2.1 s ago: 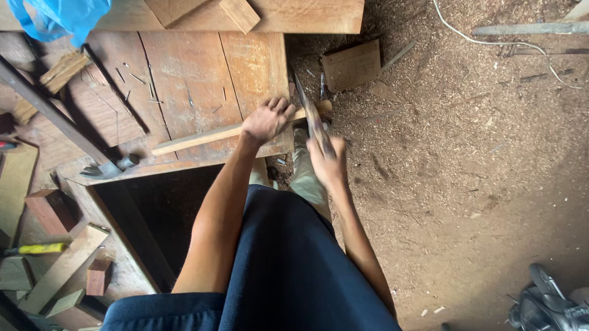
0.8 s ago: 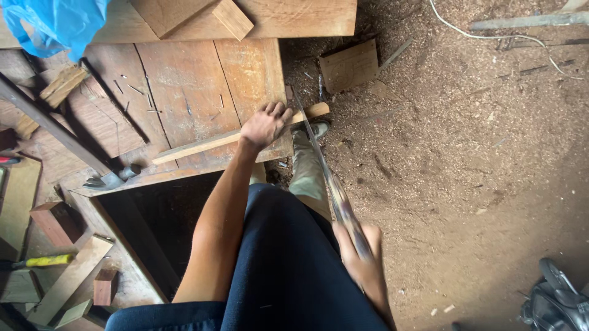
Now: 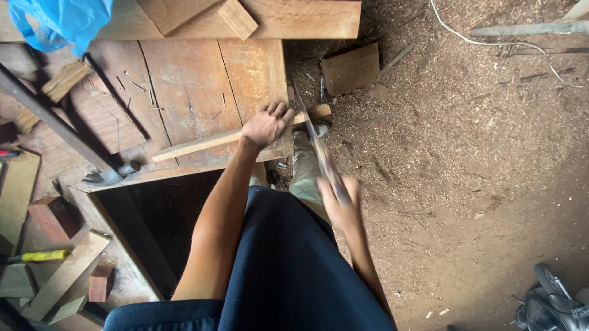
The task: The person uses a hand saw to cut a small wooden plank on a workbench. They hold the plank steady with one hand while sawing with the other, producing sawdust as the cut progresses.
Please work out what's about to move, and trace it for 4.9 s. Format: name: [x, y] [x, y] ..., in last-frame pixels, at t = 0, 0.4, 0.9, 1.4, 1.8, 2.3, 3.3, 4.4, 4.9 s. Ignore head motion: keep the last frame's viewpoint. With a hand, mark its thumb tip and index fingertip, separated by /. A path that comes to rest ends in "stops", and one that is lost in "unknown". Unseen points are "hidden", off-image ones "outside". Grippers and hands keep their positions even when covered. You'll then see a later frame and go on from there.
hand saw with wooden handle: [318, 145] [318, 143] [308, 116] [323, 193] [309, 128] [316, 151] [308, 128] [332, 212] [316, 144]
right hand: [320, 178]/[322, 193] [320, 183]/[322, 196] [308, 149]/[309, 158] [328, 238]/[330, 250] [309, 173]/[311, 184] [320, 191]/[317, 197] [312, 177]/[315, 189] [337, 256]/[338, 252] [317, 194]/[318, 197]

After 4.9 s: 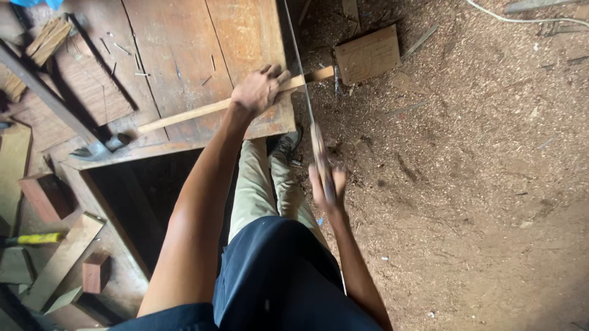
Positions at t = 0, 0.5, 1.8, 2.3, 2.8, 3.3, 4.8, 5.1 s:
hand saw with wooden handle: [311, 118] [310, 102] [348, 190] [344, 164] [338, 134] [312, 96] [311, 85] [329, 147]
long narrow wooden plank: [236, 102] [233, 94] [227, 94] [237, 102] [242, 106] [239, 113] [239, 107] [235, 109]
left hand: [281, 93]/[283, 75] [288, 90]/[279, 73] [292, 89]/[278, 68] [301, 93]/[291, 79] [291, 87]/[288, 79] [287, 91]/[289, 82] stops
right hand: [312, 174]/[314, 179] [312, 156]/[314, 164] [359, 253]/[359, 266] [350, 224]/[350, 248] [340, 184]/[341, 202] [314, 134]/[319, 151] [313, 132]/[318, 148] [333, 195]/[330, 207]

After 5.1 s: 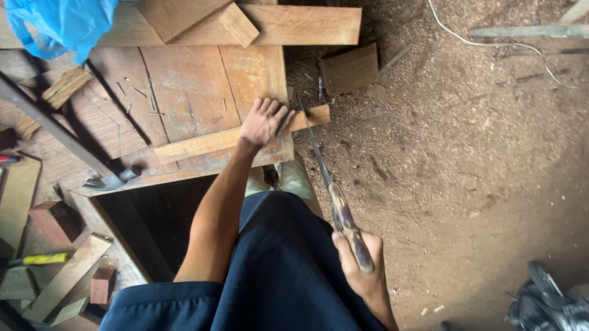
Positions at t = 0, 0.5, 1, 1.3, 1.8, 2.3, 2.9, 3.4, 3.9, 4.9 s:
hand saw with wooden handle: [331, 187] [319, 148] [307, 115] [330, 185] [314, 119] [322, 158] [336, 188] [328, 164] [308, 109] [329, 183]
right hand: [336, 227]/[333, 236] [320, 189]/[324, 202] [305, 143]/[311, 155] [334, 226]/[337, 241] [311, 154]/[316, 168] [320, 188]/[323, 202] [339, 233]/[344, 247] [328, 204]/[332, 217] [306, 139]/[310, 151] [332, 229]/[336, 241]

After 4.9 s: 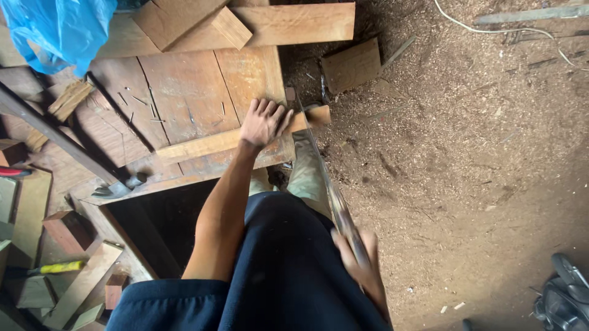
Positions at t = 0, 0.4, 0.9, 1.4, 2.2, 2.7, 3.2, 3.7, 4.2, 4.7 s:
hand saw with wooden handle: [329, 184] [304, 107] [327, 178] [322, 164] [330, 185] [307, 115] [312, 137] [310, 122] [315, 127] [324, 132]
long narrow wooden plank: [242, 137] [242, 134] [242, 136] [240, 132] [241, 136] [242, 141] [242, 137] [244, 139] [246, 144] [254, 140]
left hand: [287, 120]/[283, 110] [285, 122]/[287, 110] [287, 119]/[284, 109] [287, 117]/[285, 105] [288, 117]/[280, 111] [291, 118]/[281, 114] [292, 122]/[282, 116] [300, 138]/[283, 111] [299, 145]/[291, 130] [313, 143]/[296, 121]
right hand: [334, 230]/[338, 243] [305, 145]/[309, 156] [327, 221]/[331, 232] [324, 207]/[329, 219] [333, 226]/[334, 235] [306, 141]/[312, 156] [310, 164]/[314, 178] [308, 149]/[308, 157] [315, 157]/[317, 168] [319, 165]/[319, 176]

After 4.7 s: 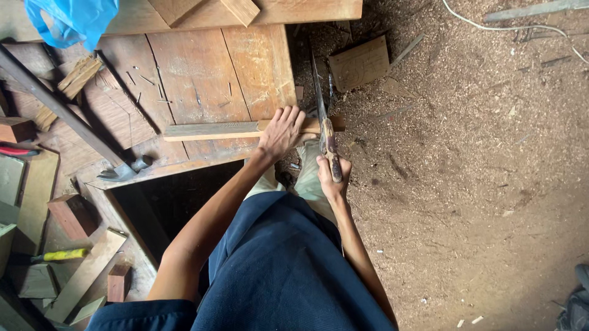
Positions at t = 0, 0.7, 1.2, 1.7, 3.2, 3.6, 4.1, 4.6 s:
hand saw with wooden handle: [325, 120] [316, 111] [336, 198] [314, 121] [310, 113] [334, 180] [319, 142] [312, 108]
long narrow wooden plank: [254, 129] [245, 132] [248, 127] [245, 128] stops
left hand: [315, 134]/[298, 111] [292, 126]/[292, 110] [288, 123]/[294, 108] [288, 123]/[291, 108] [291, 123]/[291, 111] stops
right hand: [319, 154]/[320, 165] [315, 142]/[317, 153] [336, 246]/[338, 259] [311, 155]/[315, 169] [311, 140]/[315, 154] [339, 227]/[341, 240] [320, 180]/[324, 194] [310, 138]/[314, 151]

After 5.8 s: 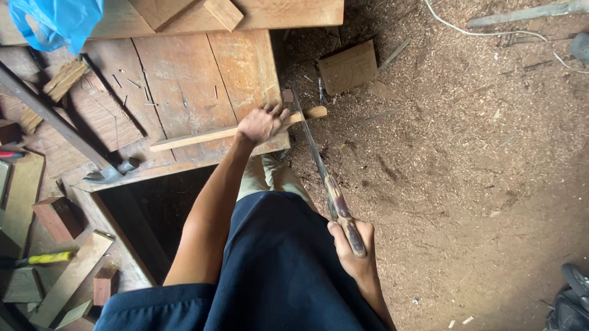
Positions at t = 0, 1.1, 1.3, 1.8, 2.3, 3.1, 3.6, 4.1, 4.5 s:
hand saw with wooden handle: [327, 179] [304, 109] [309, 129] [302, 110] [328, 177] [326, 182] [317, 162] [307, 110] [330, 198]
right hand: [331, 220]/[331, 231] [303, 138]/[305, 149] [311, 173]/[313, 185] [303, 145]/[306, 155] [330, 223]/[332, 237] [333, 232]/[334, 243] [317, 202]/[319, 211] [304, 148]/[307, 159] [333, 243]/[335, 253]

